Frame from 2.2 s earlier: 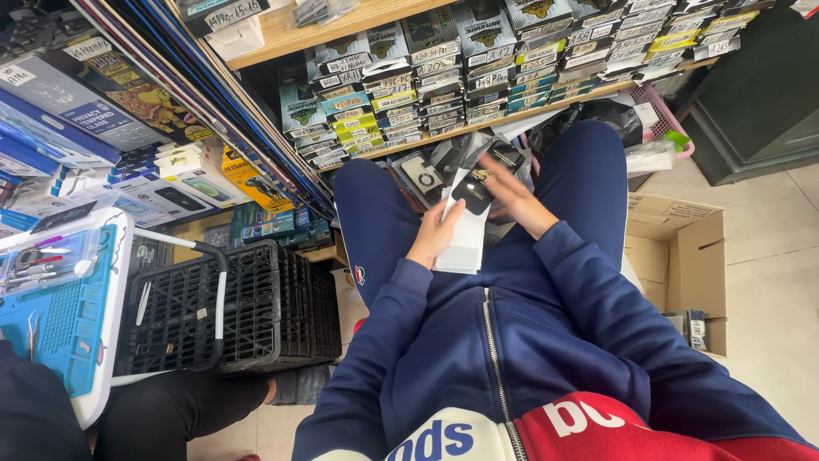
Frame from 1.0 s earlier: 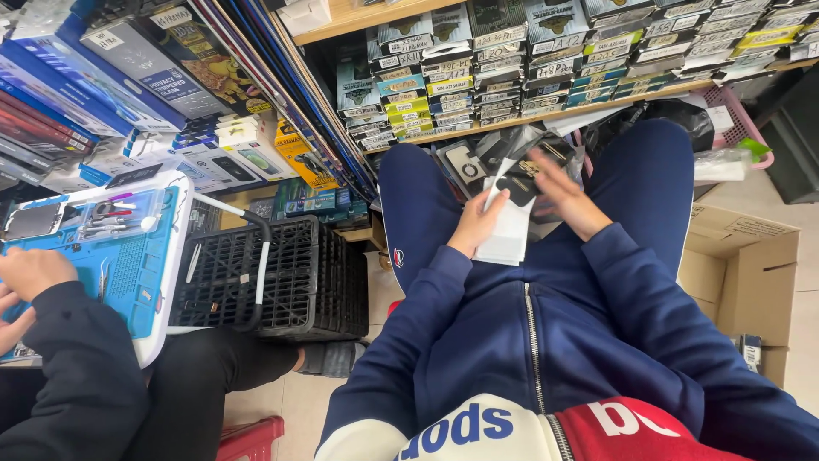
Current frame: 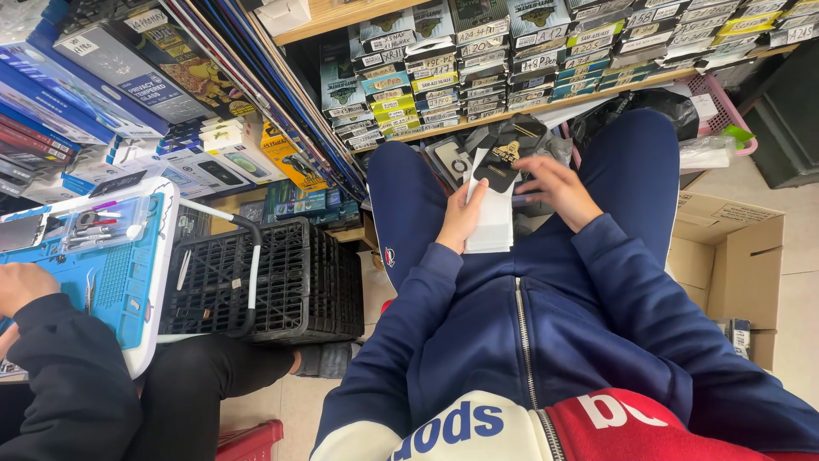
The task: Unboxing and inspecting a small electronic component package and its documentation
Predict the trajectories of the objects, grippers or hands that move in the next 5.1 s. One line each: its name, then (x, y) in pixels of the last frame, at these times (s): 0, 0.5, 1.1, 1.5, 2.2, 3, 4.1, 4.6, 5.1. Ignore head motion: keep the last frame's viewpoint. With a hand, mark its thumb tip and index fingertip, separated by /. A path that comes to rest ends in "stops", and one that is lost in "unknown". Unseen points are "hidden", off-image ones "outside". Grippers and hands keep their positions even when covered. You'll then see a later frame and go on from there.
black screen protector with gold logo: (509, 152) (526, 165) (528, 166) (525, 168) (519, 160) (524, 158) (537, 148) (541, 152) (533, 167)
left hand: (494, 180)/(494, 178) (507, 194)/(507, 189) (507, 193)/(507, 188) (508, 191)/(508, 185) (499, 184)/(500, 182) (508, 186)/(508, 187) (510, 194)/(508, 194) (510, 191)/(513, 193) (507, 197)/(500, 197)
right hand: (531, 160)/(515, 160) (504, 198)/(489, 183) (503, 194)/(490, 181) (543, 154)/(556, 123) (534, 163)/(533, 136) (535, 166)/(537, 175) (545, 158)/(548, 164) (552, 156)/(555, 169) (549, 161)/(562, 134)

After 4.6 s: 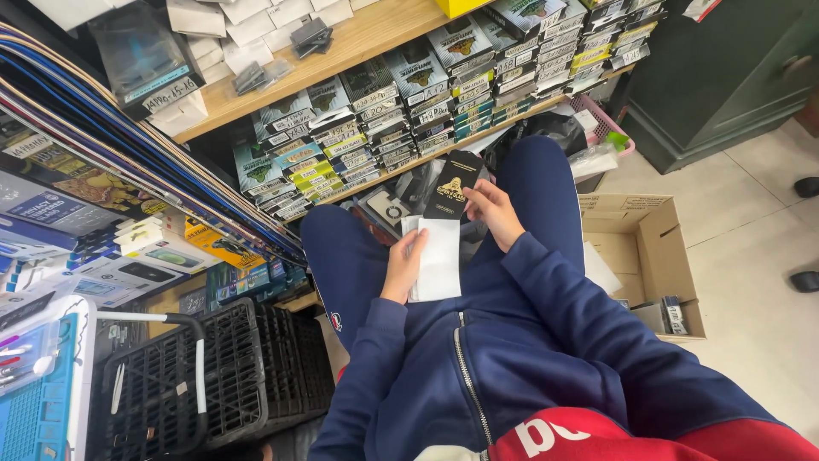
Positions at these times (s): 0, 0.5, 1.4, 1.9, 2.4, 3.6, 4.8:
black screen protector with gold logo: (452, 188) (448, 202) (439, 229) (443, 223) (654, 223) hidden hidden
right hand: (462, 190)/(468, 201) (461, 195)/(466, 169) (448, 205)/(453, 197) (452, 198)/(451, 184) (682, 215)/(695, 210) (662, 291)/(662, 295) (440, 205)/(438, 216)

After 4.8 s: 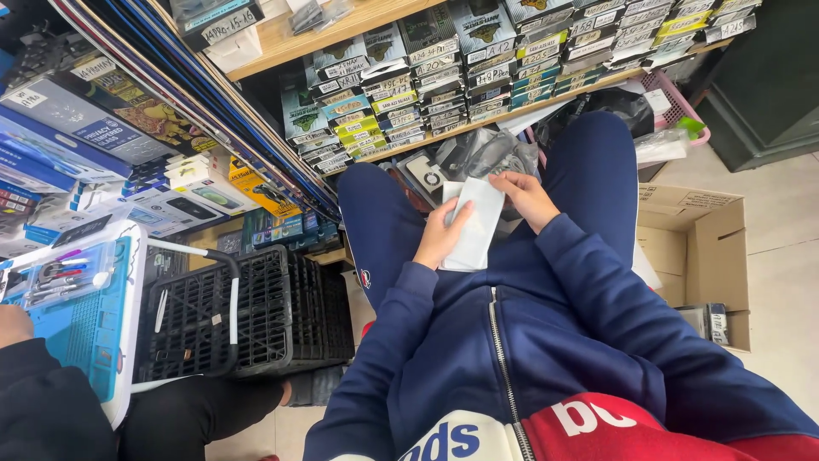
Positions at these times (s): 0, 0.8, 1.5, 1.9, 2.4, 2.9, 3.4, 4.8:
stack of white sleeves: (466, 239) (471, 232) (456, 227) (457, 233) (447, 234) (461, 227) (459, 230) (453, 231)
black screen protector with gold logo: (477, 213) (498, 175) (508, 158) (494, 175) (487, 166) (477, 168) (475, 170) (463, 165)
left hand: (475, 203)/(477, 204) (485, 210)/(479, 214) (458, 204)/(458, 206) (459, 202)/(459, 203) (448, 200)/(447, 196) (466, 192)/(464, 190) (461, 196)/(460, 196) (454, 193)/(453, 188)
right hand: (491, 179)/(488, 190) (495, 166)/(495, 175) (517, 147)/(524, 168) (499, 170)/(510, 157) (468, 208)/(448, 193) (465, 191)/(459, 167) (469, 186)/(462, 166) (484, 179)/(468, 179)

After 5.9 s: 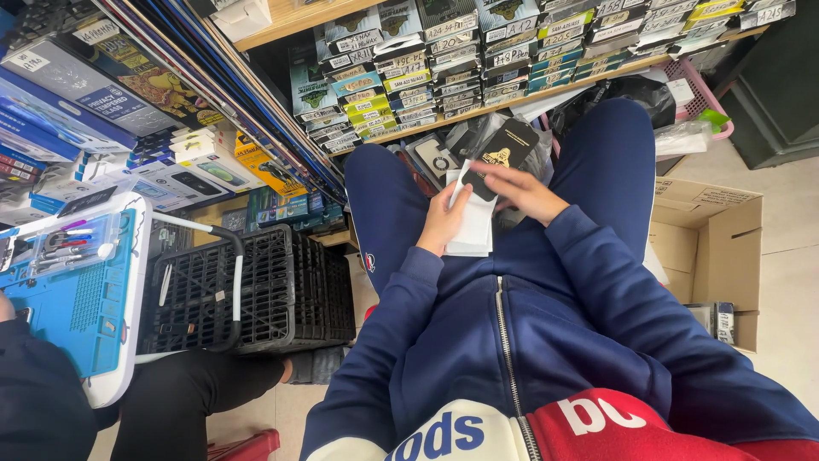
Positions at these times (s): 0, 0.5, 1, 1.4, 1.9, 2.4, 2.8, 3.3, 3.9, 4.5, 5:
black screen protector with gold logo: (500, 156) (495, 153) (487, 149) (479, 147) (499, 158) (501, 162) (500, 163) (497, 159) (483, 150) (496, 160) (499, 164)
left hand: (478, 187)/(477, 179) (473, 182)/(473, 175) (472, 180)/(469, 174) (463, 180)/(461, 174) (478, 187)/(480, 184) (479, 187)/(482, 184) (480, 187)/(483, 186) (479, 185)/(478, 180) (469, 178)/(466, 173) (475, 187)/(475, 180) (481, 189)/(480, 183)
right hand: (484, 178)/(471, 163) (482, 185)/(469, 174) (512, 153)/(542, 112) (480, 196)/(466, 192) (490, 171)/(487, 145) (501, 161)/(503, 133) (509, 152)/(510, 124) (500, 157)/(495, 137) (485, 189)/(473, 191) (477, 193)/(465, 174) (493, 169)/(492, 137)

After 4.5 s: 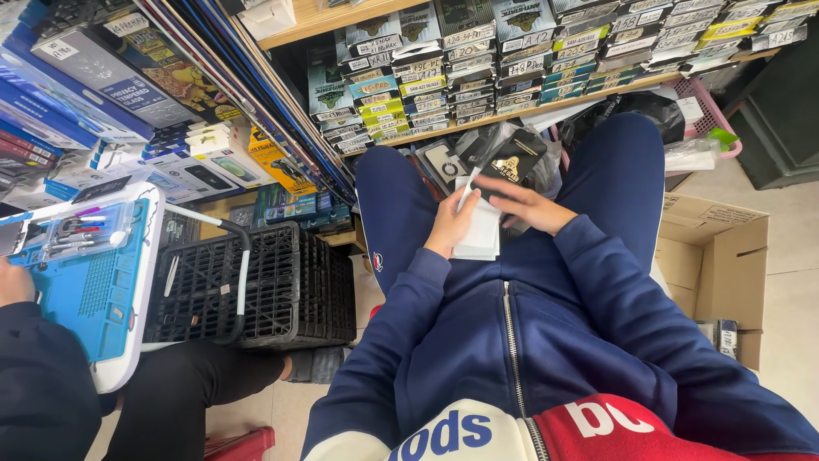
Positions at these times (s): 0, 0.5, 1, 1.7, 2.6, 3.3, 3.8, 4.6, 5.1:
black screen protector with gold logo: (507, 168) (509, 171) (510, 172) (503, 166) (512, 167) (510, 166) (507, 167) (491, 158) (508, 164)
right hand: (487, 199)/(475, 179) (504, 176)/(504, 145) (522, 162)/(532, 132) (523, 160)/(531, 132) (512, 169)/(511, 142) (494, 185)/(486, 164) (515, 166)/(515, 140) (493, 190)/(481, 170) (526, 153)/(532, 128)

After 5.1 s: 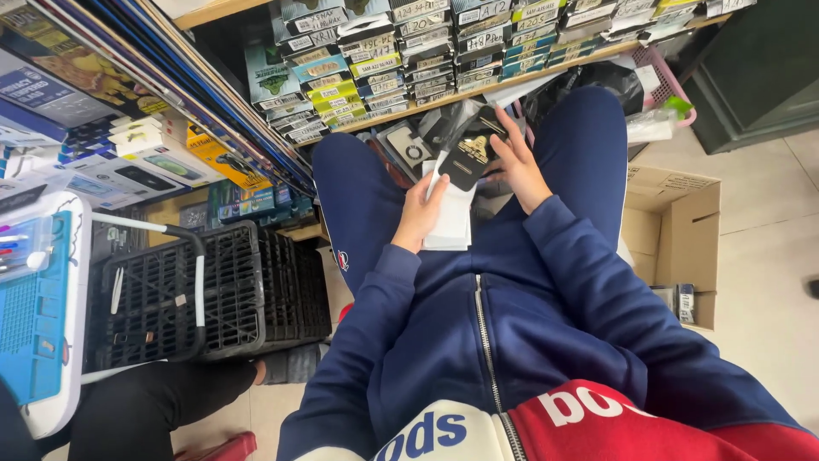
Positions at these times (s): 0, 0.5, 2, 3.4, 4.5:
black screen protector with gold logo: (473, 149) (473, 149) (488, 132) (461, 188) (655, 287)
left hand: (457, 176)/(454, 167) (455, 175)/(455, 170) (458, 181)/(459, 183) (462, 181)/(461, 179) (461, 196)/(468, 189)
right hand: (491, 137)/(496, 109) (489, 134)/(491, 109) (498, 141)/(499, 134) (469, 164)/(466, 155) (676, 291)/(685, 290)

